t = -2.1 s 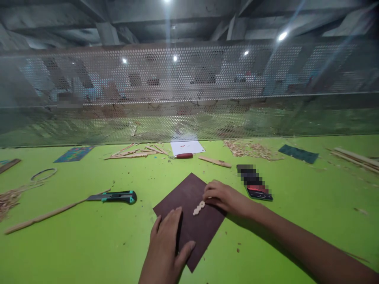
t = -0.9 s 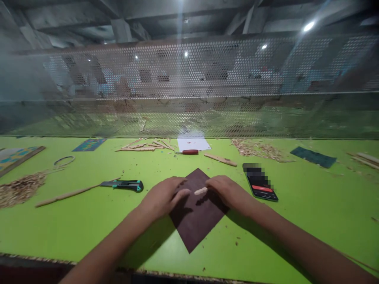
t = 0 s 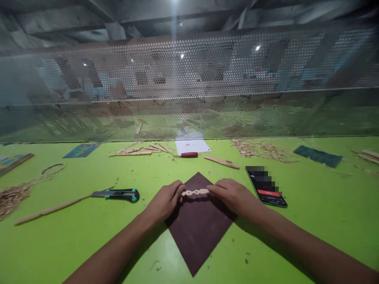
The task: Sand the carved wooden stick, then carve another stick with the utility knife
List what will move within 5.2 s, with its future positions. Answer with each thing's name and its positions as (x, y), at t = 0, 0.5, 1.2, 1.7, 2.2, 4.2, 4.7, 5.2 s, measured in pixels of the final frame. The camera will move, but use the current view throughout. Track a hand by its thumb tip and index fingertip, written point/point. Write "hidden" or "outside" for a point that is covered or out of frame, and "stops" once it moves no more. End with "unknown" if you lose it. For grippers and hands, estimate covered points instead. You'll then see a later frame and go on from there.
carved wavy wooden stick: (200, 192) (207, 188) (206, 192) (209, 185) (200, 201) (203, 196) stops
left hand: (185, 185)/(184, 196) (194, 208)/(186, 174) (193, 207)/(187, 176) stops
right hand: (214, 193)/(207, 191) (219, 198)/(207, 192) (221, 205)/(204, 195) (221, 206)/(206, 195) (217, 213)/(199, 200) (216, 209)/(199, 193) stops

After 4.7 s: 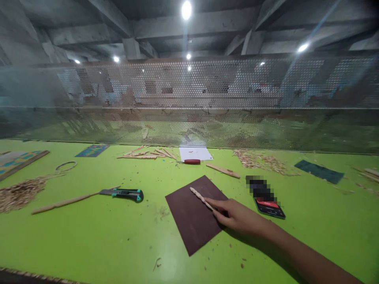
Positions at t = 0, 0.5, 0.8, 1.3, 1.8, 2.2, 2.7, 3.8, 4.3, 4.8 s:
carved wavy wooden stick: (204, 200) (204, 200) (203, 198) (200, 200) (199, 200) (200, 201) (199, 195) (152, 171) stops
dark maroon sandpaper sheet: (198, 211) (198, 211) (198, 211) (198, 211) (198, 211) (198, 211) (198, 211) (197, 212) (197, 214) (186, 215)
black and teal utility knife: (123, 194) (123, 194) (123, 194) (123, 194) (123, 194) (123, 194) (123, 194) (123, 194) (120, 194) (220, 190)
right hand: (215, 214)/(199, 199) (213, 213)/(199, 199) (211, 210)/(199, 198) (210, 209)/(199, 204) (209, 210)/(203, 215) (211, 211)/(198, 204) (216, 198)/(216, 204) (212, 204)/(214, 212) (210, 208)/(210, 213) (216, 188)/(208, 197)

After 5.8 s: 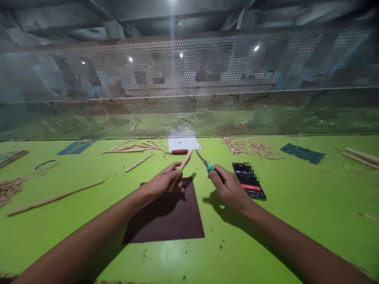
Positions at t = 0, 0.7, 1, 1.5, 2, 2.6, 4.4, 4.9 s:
black and teal utility knife: (211, 168) (184, 183) (180, 186) (177, 194) (173, 198) (177, 192) (172, 198) (185, 184)
short flat wooden stick: (181, 167) (165, 206) (166, 204) (166, 204) (168, 201) (166, 203) (169, 203) (173, 200)
left hand: (184, 167)/(188, 166) (174, 186)/(181, 195) (171, 184)/(178, 197) (183, 200)/(175, 203) (185, 199)/(189, 198) (180, 189)/(172, 210) (187, 197)/(185, 181) (182, 195)/(187, 195)
right hand: (208, 172)/(213, 181) (196, 191)/(203, 197) (196, 194)/(189, 188) (194, 202)/(187, 195) (190, 205)/(186, 190) (194, 194)/(191, 181) (187, 206)/(189, 198) (198, 188)/(203, 188)

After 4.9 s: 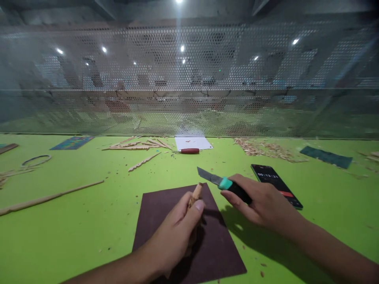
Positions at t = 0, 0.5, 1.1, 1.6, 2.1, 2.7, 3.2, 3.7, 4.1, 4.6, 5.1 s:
black and teal utility knife: (226, 184) (219, 211) (215, 209) (232, 176) (216, 207) (214, 202) (226, 181) (223, 185) (221, 181) (213, 205) (210, 203)
short flat wooden stick: (191, 207) (188, 218) (187, 217) (186, 214) (186, 220) (187, 214) (186, 208) (181, 228) (179, 231) (181, 232) (182, 230)
left hand: (205, 200)/(206, 200) (221, 218)/(203, 212) (217, 209)/(208, 221) (210, 202)/(195, 219) (221, 215)/(209, 216) (211, 202)/(199, 224) (202, 197)/(202, 205) (199, 194)/(203, 202) (201, 195)/(203, 204) (214, 206)/(204, 206) (210, 200)/(206, 204)
right hand: (223, 192)/(226, 192) (218, 220)/(226, 222) (213, 220)/(221, 222) (227, 184)/(230, 184) (218, 216)/(205, 197) (216, 211)/(207, 188) (230, 190)/(222, 179) (232, 202)/(216, 185) (233, 200)/(213, 178) (224, 216)/(221, 216) (218, 211)/(218, 211)

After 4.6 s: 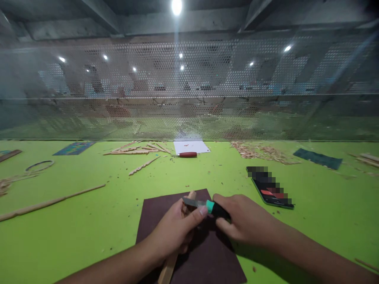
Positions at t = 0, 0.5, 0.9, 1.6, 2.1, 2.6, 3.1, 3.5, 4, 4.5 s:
black and teal utility knife: (210, 207) (207, 205) (217, 182) (210, 209) (207, 200) (212, 199) (209, 194) (222, 182) (210, 204) (209, 201)
left hand: (210, 206)/(201, 207) (206, 201)/(204, 205) (201, 198)/(194, 214) (212, 209)/(203, 214) (206, 202)/(195, 217) (205, 199)/(194, 215) (202, 196)/(191, 219) (202, 197)/(198, 213) (210, 208)/(201, 213) (207, 200)/(199, 214)
right hand: (221, 217)/(218, 217) (215, 212)/(215, 213) (224, 192)/(226, 196) (217, 214)/(218, 215) (215, 202)/(216, 203) (219, 206)/(216, 205) (217, 200)/(217, 200) (227, 190)/(226, 190) (218, 211)/(213, 208) (217, 206)/(217, 205)

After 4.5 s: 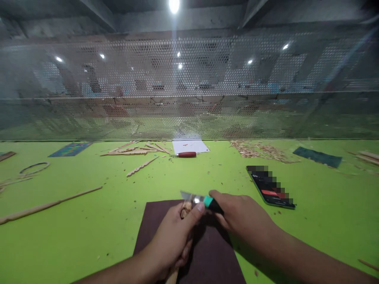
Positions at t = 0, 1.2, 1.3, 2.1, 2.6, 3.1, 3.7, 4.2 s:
black and teal utility knife: (208, 202) (213, 195) (211, 201) (218, 187) (213, 195) (208, 205) (204, 211) (209, 200)
left hand: (206, 202)/(198, 216) (205, 207)/(193, 216) (209, 209)/(197, 217) (208, 227)/(196, 214) (204, 209)/(204, 212) (213, 213)/(200, 215) (210, 209)/(206, 212) (204, 201)/(195, 217)
right hand: (217, 207)/(217, 205) (220, 201)/(216, 200) (219, 208)/(214, 207) (224, 193)/(218, 187) (220, 201)/(216, 199) (214, 212)/(208, 208) (214, 220)/(203, 207) (218, 209)/(209, 199)

